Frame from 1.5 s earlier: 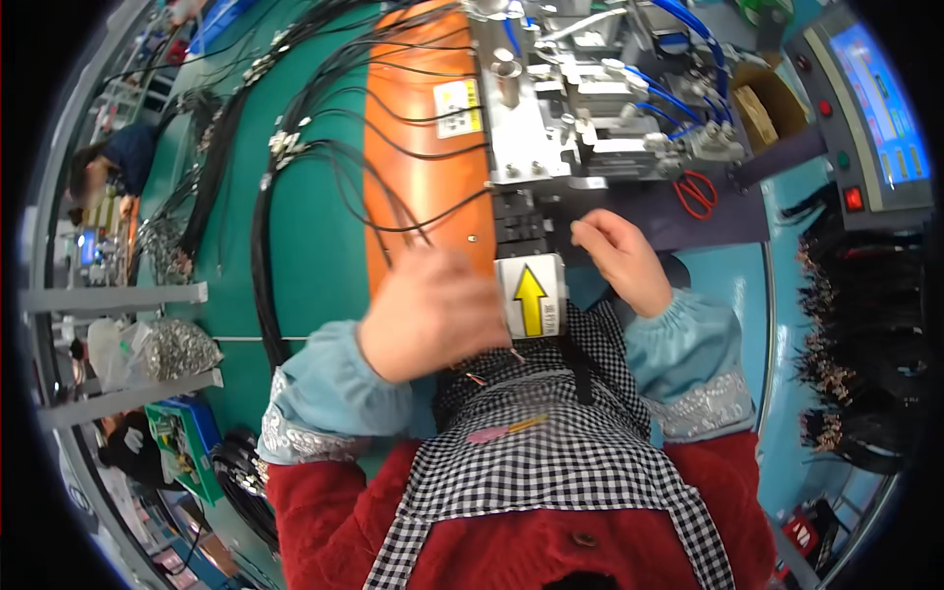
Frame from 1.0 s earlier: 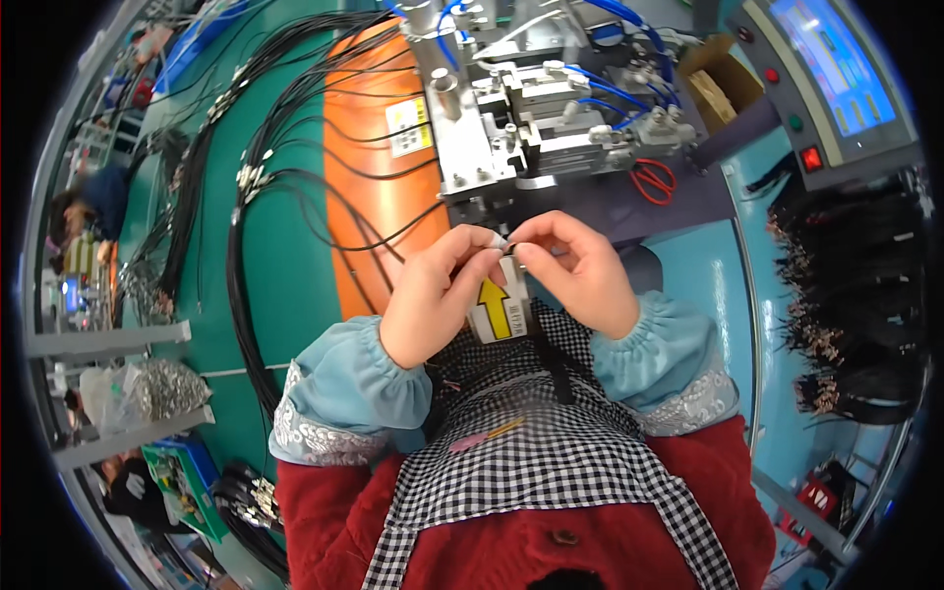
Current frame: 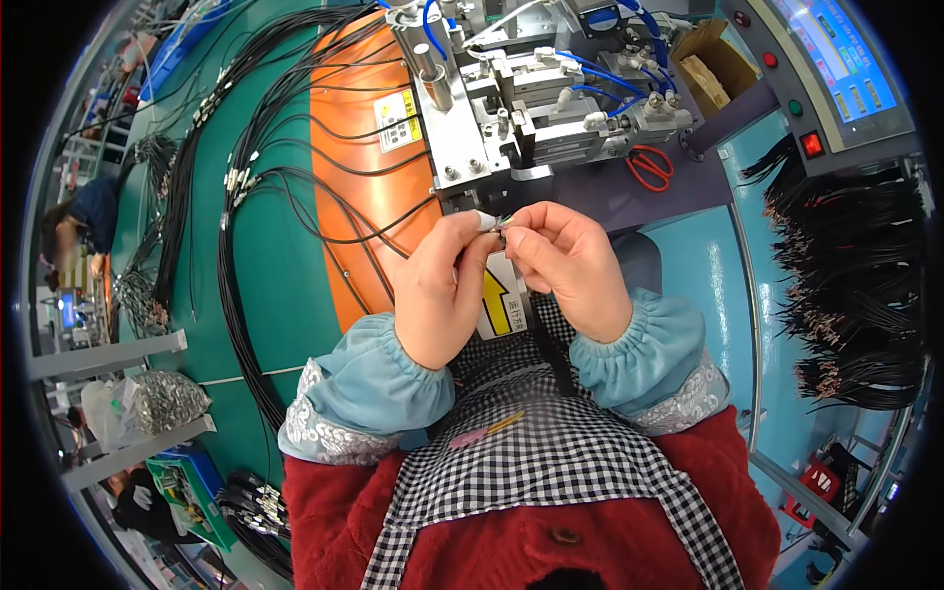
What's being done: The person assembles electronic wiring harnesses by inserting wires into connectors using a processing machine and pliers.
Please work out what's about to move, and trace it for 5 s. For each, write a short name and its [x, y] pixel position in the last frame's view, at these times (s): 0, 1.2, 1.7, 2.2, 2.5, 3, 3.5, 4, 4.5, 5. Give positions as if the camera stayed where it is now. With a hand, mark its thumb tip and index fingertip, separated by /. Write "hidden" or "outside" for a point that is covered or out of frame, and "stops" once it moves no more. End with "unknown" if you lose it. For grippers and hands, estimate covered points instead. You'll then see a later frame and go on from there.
single black cable: [369, 226] [366, 230] [362, 230] [355, 224] [356, 222] [357, 221] [357, 219] [360, 219] [355, 219] [389, 193]
left hand: [479, 242]/[484, 236] [484, 251]/[489, 240] [469, 257]/[481, 235] [446, 259]/[473, 226] [448, 261]/[478, 230] [451, 259]/[481, 228] [446, 257]/[479, 226] [448, 252]/[483, 223] [424, 274]/[435, 244] [388, 296]/[407, 274]
right hand: [511, 247]/[505, 236] [510, 254]/[511, 252] [520, 238]/[520, 241] [517, 227]/[513, 221] [515, 227]/[514, 227] [513, 230]/[512, 237] [513, 226]/[511, 231] [509, 225]/[513, 241] [511, 226]/[512, 239] [528, 228]/[531, 243]

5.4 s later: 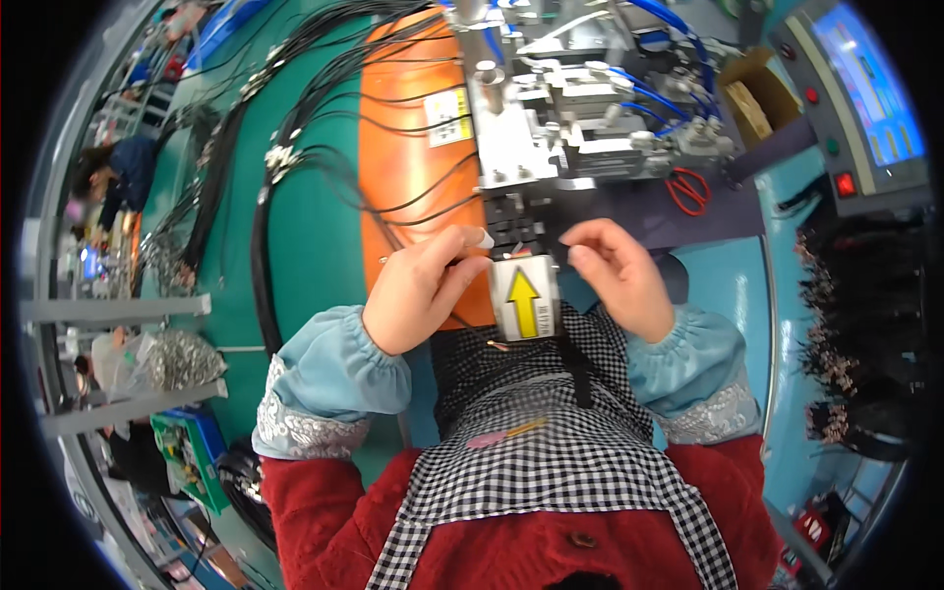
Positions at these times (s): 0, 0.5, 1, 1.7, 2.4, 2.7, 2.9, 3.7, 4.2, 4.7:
single black cable: [386, 230] [409, 209] [419, 214] [416, 215] [423, 213] [422, 211] [424, 211] [428, 216] [427, 214] [416, 213]
left hand: [474, 276]/[480, 261] [526, 237]/[531, 235] [524, 235]/[523, 237] [523, 239]/[524, 236] [523, 227]/[525, 215] [523, 231]/[526, 222] [527, 231]/[528, 224] [524, 233]/[531, 230] [525, 244]/[531, 235] [492, 256]/[513, 228]
right hand: [573, 250]/[570, 252] [560, 234]/[559, 226] [549, 234]/[548, 225] [550, 237]/[552, 229] [535, 237]/[532, 228] [553, 224]/[551, 214] [548, 230]/[545, 221] [553, 238]/[548, 233] [550, 247]/[550, 248] [556, 238]/[554, 234]

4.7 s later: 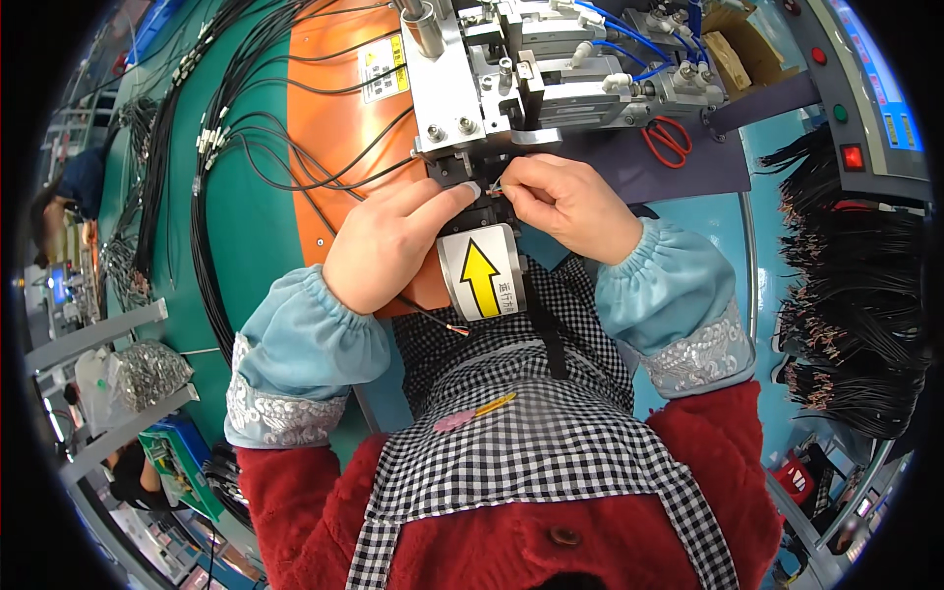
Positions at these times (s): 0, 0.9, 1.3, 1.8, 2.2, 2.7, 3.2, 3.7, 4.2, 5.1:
long black cable bundle with metal connectors: [212, 140] [212, 140] [212, 140] [212, 140] [212, 140] [212, 140] [212, 140] [212, 140] [226, 130] [235, 127]
single black cable: [347, 189] [346, 189] [345, 187] [346, 187] [329, 187] [364, 181] [364, 181] hidden hidden hidden
single black cable: [325, 220] [325, 220] [325, 220] [325, 220] [325, 220] [325, 220] [325, 220] [325, 220] [346, 203] [328, 229]
left hand: [442, 227]/[464, 193] [445, 230]/[473, 195] [447, 222]/[471, 189] [443, 219]/[461, 193] [409, 232]/[421, 206] [415, 233]/[428, 203] [414, 229]/[430, 197] [397, 196]/[409, 161] [221, 188]/[213, 193] [448, 306]/[456, 282]
right hand: [517, 200]/[514, 196] [508, 194]/[506, 204] [512, 188]/[511, 194] [510, 193]/[516, 193] [508, 190]/[509, 191] [479, 279]/[480, 267] [456, 318]/[451, 299] [455, 312]/[450, 288] [461, 318]/[455, 309] [506, 292]/[505, 285]

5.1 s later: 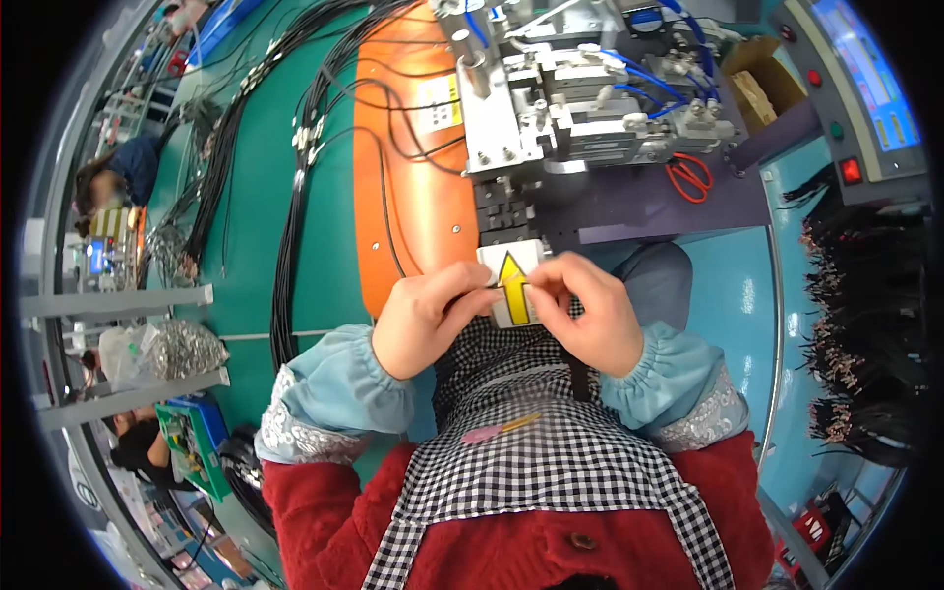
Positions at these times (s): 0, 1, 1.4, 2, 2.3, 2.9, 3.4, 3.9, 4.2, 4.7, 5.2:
single black cable: [388, 229] [404, 186] [403, 188] [403, 192] [407, 192] [394, 185] stops
left hand: [483, 310]/[492, 289] [515, 235]/[515, 230] [517, 236]/[519, 221] [516, 237]/[521, 226] [518, 245]/[523, 234] [487, 235]/[503, 206] [481, 244]/[512, 214] stops
right hand: [535, 300]/[535, 293] [535, 236]/[533, 226] [541, 235]/[540, 231] [541, 241]/[542, 236] [545, 243]/[544, 245] [552, 218]/[550, 218] [548, 223]/[544, 217] [545, 222]/[544, 225] [542, 216]/[542, 227] [547, 224]/[550, 224] [542, 223]/[547, 218]

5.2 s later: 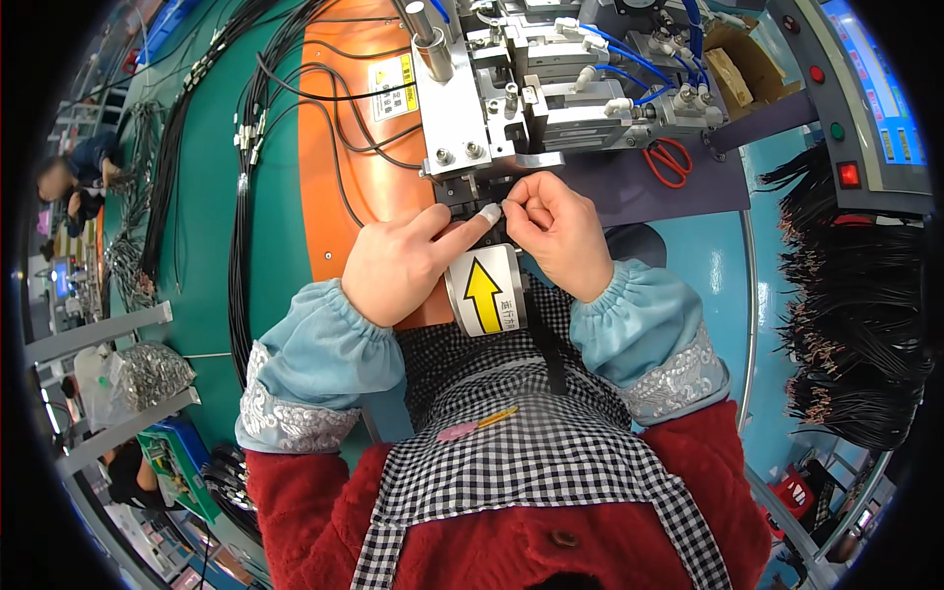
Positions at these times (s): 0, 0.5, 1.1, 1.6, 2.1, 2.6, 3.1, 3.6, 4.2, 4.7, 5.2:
red-handled scissors: [668, 161] [668, 161] [668, 161] [668, 161] [668, 161] [668, 161] [668, 161] [668, 161] [672, 155] [550, 351] [363, 413]
U-shaped taped black cable bundle: hidden hidden hidden hidden [230, 501] [234, 507] [226, 513] [185, 371] [238, 311] [210, 366] [203, 379]
single black cable: [341, 184] [340, 182] [341, 180] [325, 162] hidden hidden hidden hidden hidden hidden hidden
left hand: [445, 243]/[480, 211] [447, 242]/[483, 210] [444, 239]/[471, 213] [417, 233]/[436, 203] [250, 417]/[214, 419] [234, 506]/[247, 507] [220, 504]/[231, 495] [180, 328]/[194, 318] [247, 270]/[257, 246] [214, 314]/[207, 292] [205, 332]/[195, 306]
right hand: [511, 218]/[517, 213] [517, 208]/[516, 210] [511, 206]/[504, 219] [517, 214]/[513, 218] [561, 212]/[556, 208] [504, 250]/[499, 247] [525, 253]/[522, 248] [548, 252]/[546, 246] [679, 171]/[682, 156] [529, 348]/[522, 324] [352, 425]/[374, 420]

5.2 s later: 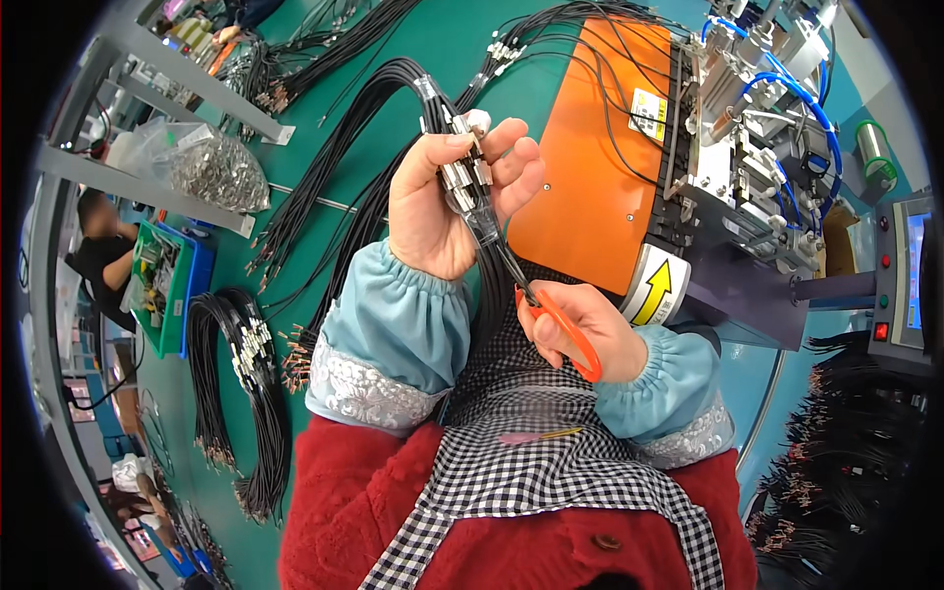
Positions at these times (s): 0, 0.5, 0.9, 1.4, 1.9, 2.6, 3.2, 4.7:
red-handled scissors: [553, 317] [544, 295] [550, 294] [544, 274] [614, 255] [737, 287] [749, 296] [749, 296]
U-shaped taped black cable bundle: [460, 170] [464, 168] [466, 170] [467, 170] [470, 166] [498, 154] [498, 154] [580, 435]
left hand: [451, 146]/[478, 117] [457, 145]/[478, 120] [457, 147]/[480, 122] [461, 145]/[488, 131] [462, 136]/[485, 123] [452, 196]/[443, 200] [169, 247]/[172, 244] [372, 229]/[344, 178]
right hand: [522, 326]/[532, 337] [510, 290]/[529, 318] [517, 287]/[542, 322] [505, 265]/[535, 298] [595, 227]/[575, 264] [737, 278]/[750, 271] [753, 287]/[759, 280] [544, 412]/[536, 400]

